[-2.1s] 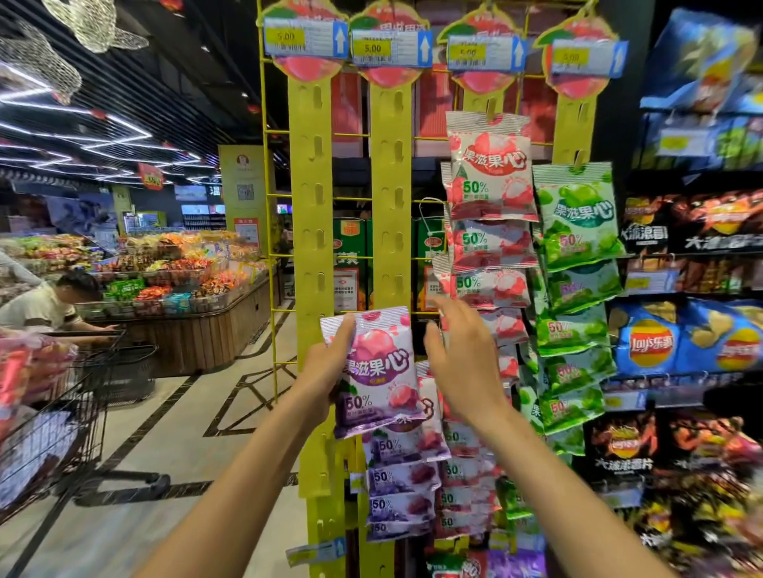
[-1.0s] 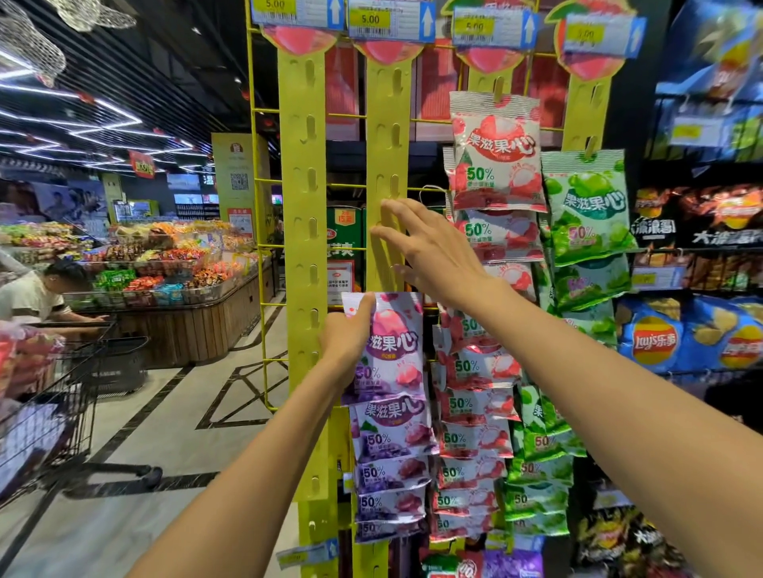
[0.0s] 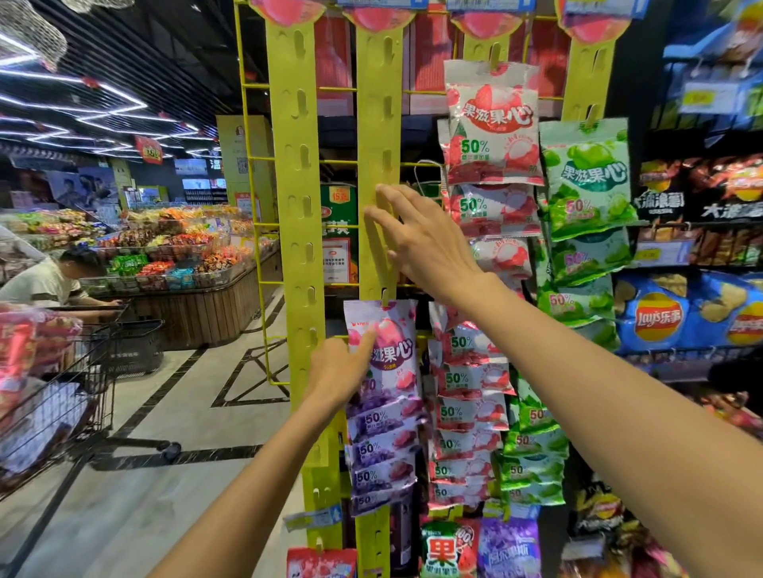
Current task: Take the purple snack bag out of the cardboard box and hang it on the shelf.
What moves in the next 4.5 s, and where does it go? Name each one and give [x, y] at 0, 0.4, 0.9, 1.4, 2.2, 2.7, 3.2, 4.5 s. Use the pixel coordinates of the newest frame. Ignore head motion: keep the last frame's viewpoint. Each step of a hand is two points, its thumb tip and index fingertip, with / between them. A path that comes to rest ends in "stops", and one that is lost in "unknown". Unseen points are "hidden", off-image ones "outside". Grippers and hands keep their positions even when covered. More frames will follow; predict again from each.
purple snack bag: [381, 353] [380, 372] stops
purple snack bag: hidden hidden outside outside outside outside outside [379, 404]
purple snack bag: hidden hidden outside outside outside outside outside [450, 375]
left hand: [373, 323]/[355, 367] [366, 413]/[350, 392] outside outside outside outside outside [365, 375]/[373, 369]
right hand: [399, 262]/[379, 216] [453, 415]/[443, 388] outside outside outside outside outside [473, 344]/[430, 350]

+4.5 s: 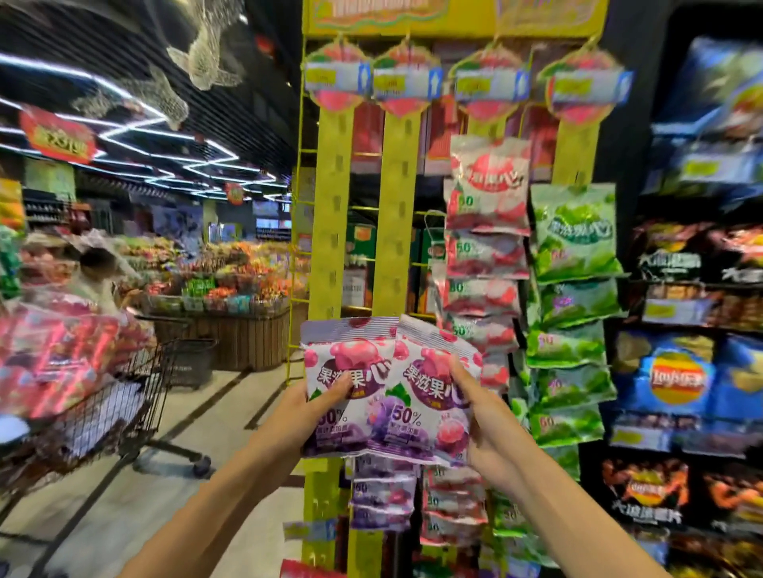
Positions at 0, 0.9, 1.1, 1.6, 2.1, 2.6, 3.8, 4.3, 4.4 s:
purple snack bag: [347, 385] [280, 270] [292, 273] [293, 286] [322, 279] [397, 270] [385, 289] [397, 311] [397, 311]
purple snack bag: [429, 391] [397, 338] [394, 345] [390, 337] [389, 337] [390, 361] stops
left hand: [353, 376]/[362, 375] [290, 271]/[301, 275] [301, 273]/[311, 278] [304, 287]/[312, 293] [315, 252]/[343, 281] [397, 228]/[398, 265] [378, 299]/[361, 322] [365, 392]/[359, 358] [364, 437]/[365, 403]
right hand: [445, 362]/[416, 368] [413, 295]/[436, 314] [414, 301]/[418, 326] [408, 292]/[417, 316] [396, 318]/[403, 328] [418, 201]/[406, 185] [411, 214]/[399, 189] [474, 399]/[466, 372] [487, 450]/[481, 420]

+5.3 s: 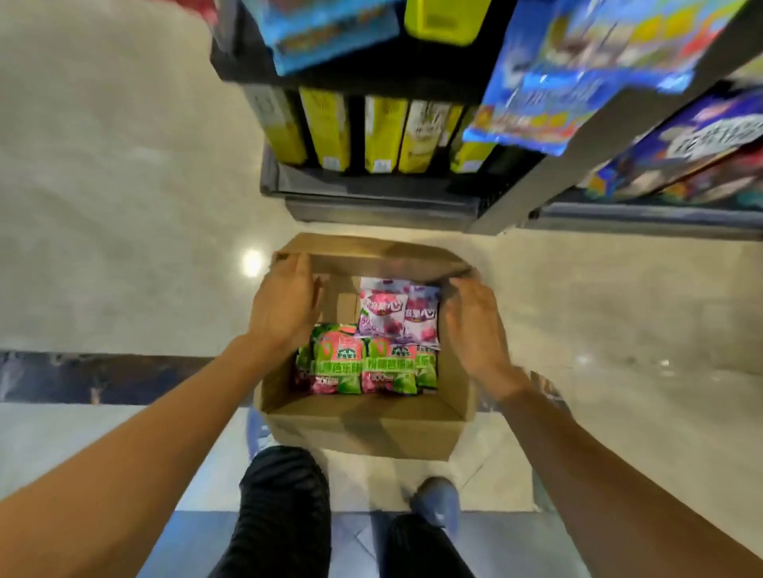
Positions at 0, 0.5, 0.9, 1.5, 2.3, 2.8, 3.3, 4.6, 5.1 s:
purple snack bag: [383, 309] [382, 307] [377, 306] [356, 310] hidden hidden hidden hidden hidden
left hand: [315, 280]/[310, 264] [374, 305]/[355, 308] [373, 295]/[360, 301] [359, 307]/[355, 300] unknown
right hand: [452, 299]/[450, 281] [418, 321]/[434, 325] [403, 310]/[406, 326] [405, 319]/[402, 313] unknown

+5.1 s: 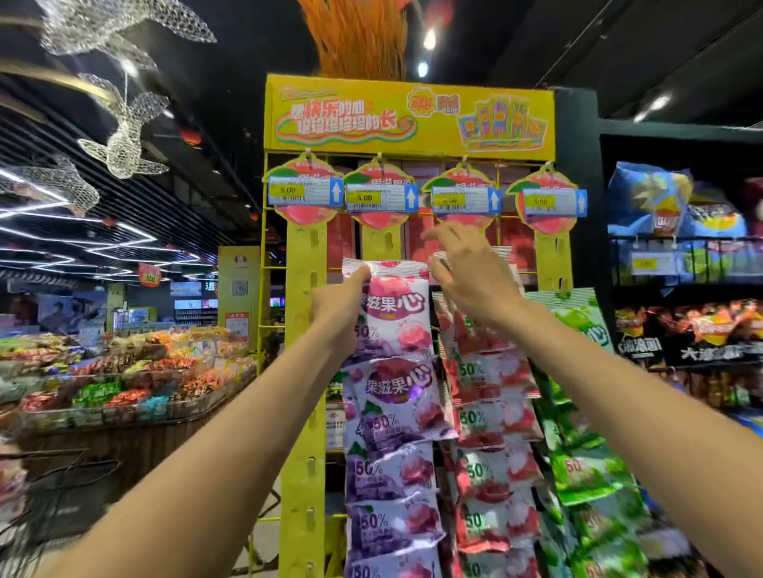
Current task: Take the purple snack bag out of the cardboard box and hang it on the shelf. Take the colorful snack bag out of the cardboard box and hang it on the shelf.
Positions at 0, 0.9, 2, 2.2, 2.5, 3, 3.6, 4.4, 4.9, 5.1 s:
purple snack bag: [389, 310] [390, 340] hidden hidden hidden hidden hidden hidden hidden hidden
left hand: [370, 261]/[357, 288] [383, 298]/[370, 331] outside outside outside unknown
right hand: [429, 255]/[423, 231] [401, 282]/[388, 244] outside outside outside outside unknown

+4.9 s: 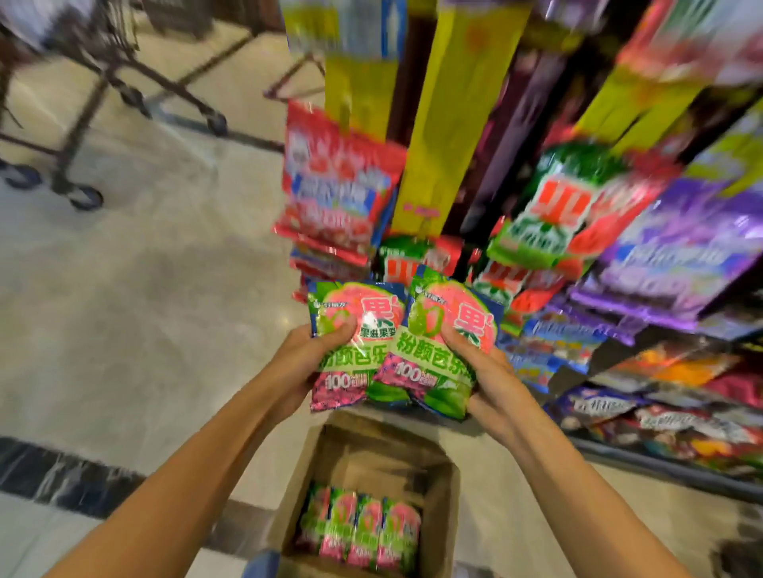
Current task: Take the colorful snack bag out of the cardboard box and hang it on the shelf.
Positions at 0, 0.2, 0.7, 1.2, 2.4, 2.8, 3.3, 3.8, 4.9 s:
green and pink snack bag: [356, 344] [347, 279] hidden hidden outside outside outside outside outside
green and pink snack bag: [439, 342] [479, 262] hidden hidden outside outside hidden hidden outside
left hand: [359, 326]/[366, 329] [353, 250]/[366, 258] unknown
right hand: [439, 332]/[423, 324] [469, 247]/[442, 248] unknown

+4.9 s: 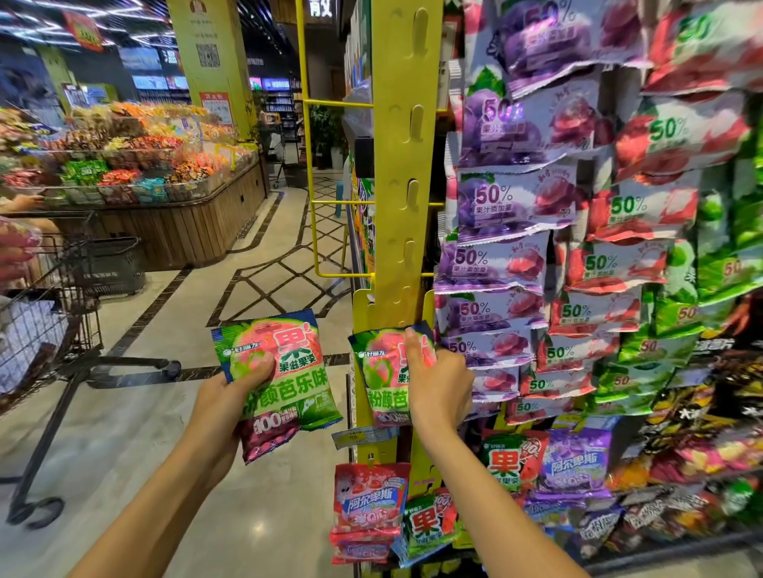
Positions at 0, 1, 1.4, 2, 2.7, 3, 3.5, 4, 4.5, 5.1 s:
green and pink snack bag: [277, 381] [290, 399] [295, 395] [385, 362] [378, 368] [383, 336] [381, 363] [364, 370] [346, 369] hidden
green and pink snack bag: [393, 374] [408, 378] [409, 396] [385, 450] [385, 450] [385, 450] [385, 450] hidden hidden hidden
left hand: [278, 357]/[284, 358] [292, 378]/[301, 380] [299, 372]/[307, 374] [386, 295]/[388, 321] [373, 308]/[366, 337] [377, 276]/[376, 314] [373, 305]/[367, 341] [376, 377]/[360, 383] [375, 523]/[345, 506] outside
right hand: [412, 328]/[426, 378] [431, 329]/[436, 375] [426, 356]/[440, 409] [480, 258]/[470, 229] [405, 220]/[389, 156] [404, 208]/[386, 150] [395, 213]/[379, 151] [400, 250]/[387, 196] [538, 500]/[526, 464] outside

